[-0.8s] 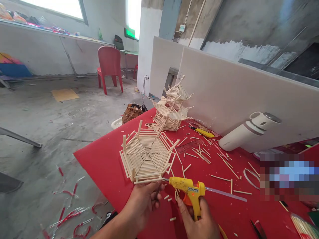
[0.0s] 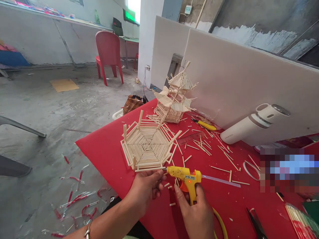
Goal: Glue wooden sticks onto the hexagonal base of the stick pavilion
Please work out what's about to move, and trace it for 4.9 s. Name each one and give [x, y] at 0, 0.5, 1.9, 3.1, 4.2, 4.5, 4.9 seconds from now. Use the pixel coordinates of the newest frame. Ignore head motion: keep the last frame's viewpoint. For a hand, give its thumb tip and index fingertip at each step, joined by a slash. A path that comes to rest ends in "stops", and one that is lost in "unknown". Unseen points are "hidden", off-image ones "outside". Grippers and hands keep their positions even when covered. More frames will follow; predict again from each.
yellow hot glue gun: [186, 177] [187, 176] [187, 176] [188, 176] [190, 177] [190, 178] [192, 180]
left hand: [165, 171]/[164, 173] [165, 169]/[163, 173] [162, 172]/[162, 175] [161, 171]/[162, 169] stops

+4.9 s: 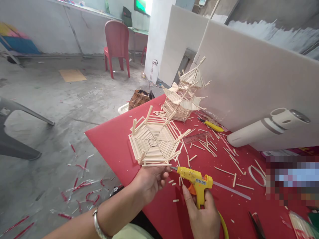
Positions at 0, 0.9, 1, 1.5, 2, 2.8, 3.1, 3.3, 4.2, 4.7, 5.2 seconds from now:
short wooden stick piece: [168, 168] [171, 169] [171, 169] [171, 167] [172, 168] [173, 167] stops
right hand: [186, 185]/[195, 187] [190, 188]/[198, 189] [191, 188]/[198, 189] [189, 190]/[197, 189] [186, 189]/[195, 191] [192, 191]/[198, 193] [194, 191]/[200, 190] stops

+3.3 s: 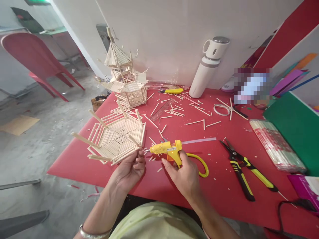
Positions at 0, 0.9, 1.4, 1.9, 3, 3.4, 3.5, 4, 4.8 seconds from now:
yellow hot glue gun: [169, 149] [168, 149] [168, 149] [168, 148] [170, 150] [171, 150] [170, 150] [171, 150] [188, 143]
left hand: [138, 153]/[139, 149] [137, 154]/[138, 150] [137, 153]/[138, 150] [138, 154]/[139, 149] [137, 154]/[136, 154] [138, 154]/[136, 153] [138, 154]/[136, 154] [137, 154]/[136, 155] [145, 160]/[145, 165]
right hand: [165, 159]/[173, 154] [166, 159]/[173, 153] [165, 160]/[173, 153] [165, 160]/[172, 155] [163, 162]/[173, 156] [162, 162]/[173, 157] [162, 163]/[173, 158] [162, 163]/[173, 157] [181, 156]/[188, 155]

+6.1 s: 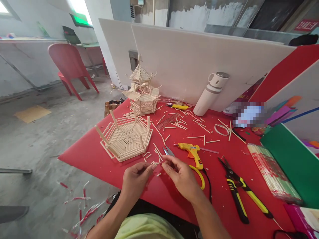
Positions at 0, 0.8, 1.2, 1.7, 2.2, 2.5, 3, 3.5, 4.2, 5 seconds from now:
short wooden stick piece: [156, 164] [142, 169] [141, 168] [139, 170] [138, 170] [134, 165] [140, 169] [138, 164] [143, 157] [145, 155]
short wooden stick piece: hidden [149, 153] [146, 150] [140, 157] [154, 146] [159, 140] hidden hidden hidden hidden
left hand: [157, 164]/[155, 171] [144, 168]/[143, 171] [140, 165]/[140, 168] [137, 169]/[140, 168] [139, 169]/[135, 180] [132, 164]/[129, 181] [142, 168]/[136, 180] [137, 166]/[139, 165] [144, 158]/[143, 161] [141, 157]/[139, 155]
right hand: [165, 164]/[162, 158] [152, 153]/[151, 155] [149, 149]/[148, 153] [143, 156]/[143, 158] [155, 146]/[156, 148] [161, 138]/[161, 141] [161, 142]/[161, 141] [152, 156]/[151, 156] [148, 157]/[149, 161] [148, 167]/[145, 168]

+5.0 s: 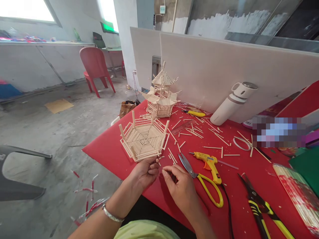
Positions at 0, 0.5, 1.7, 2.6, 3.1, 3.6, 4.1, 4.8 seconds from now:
scissors with red and yellow handles: [196, 177] [196, 177] [196, 177] [196, 177] [196, 177] [198, 175] [188, 181] [187, 181]
short wooden stick piece: [160, 158] [160, 157] [161, 157] [161, 157] [167, 166] [172, 167] stops
left hand: [156, 159]/[156, 157] [157, 159]/[156, 155] [158, 160]/[157, 154] [158, 160]/[156, 158] [163, 163]/[162, 164] [168, 165]/[168, 168] [171, 165]/[169, 169] [174, 167]/[172, 172]
right hand: [166, 171]/[162, 171] [166, 173]/[161, 174] [168, 174]/[163, 173] [184, 174]/[181, 173] [195, 185]/[196, 175] [200, 190]/[203, 171] [182, 191]/[187, 172] [181, 190]/[185, 171]

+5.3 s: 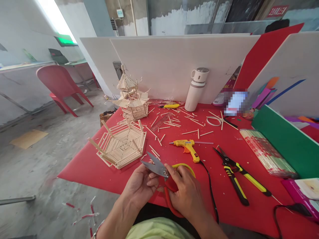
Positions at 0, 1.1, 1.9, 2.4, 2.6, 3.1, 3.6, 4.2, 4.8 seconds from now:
scissors with red and yellow handles: [167, 174] [180, 173] stops
short wooden stick piece: [151, 162] [151, 164] [141, 165] [146, 162] [145, 164] [150, 166] [150, 167] [154, 177] [152, 159]
left hand: [153, 165]/[149, 168] [148, 165]/[146, 166] [142, 167]/[142, 166] [149, 163]/[148, 163] [148, 165]/[148, 166] [151, 166]/[152, 168] [152, 168]/[152, 171] [159, 179]/[157, 182] [156, 158]/[154, 163]
right hand: [166, 182]/[166, 164] [191, 166]/[192, 158] [192, 154]/[193, 152] [173, 156]/[171, 153] [159, 163]/[155, 158] [153, 169]/[150, 166] [153, 172]/[150, 169] [159, 158]/[159, 157] [157, 149]/[154, 150]

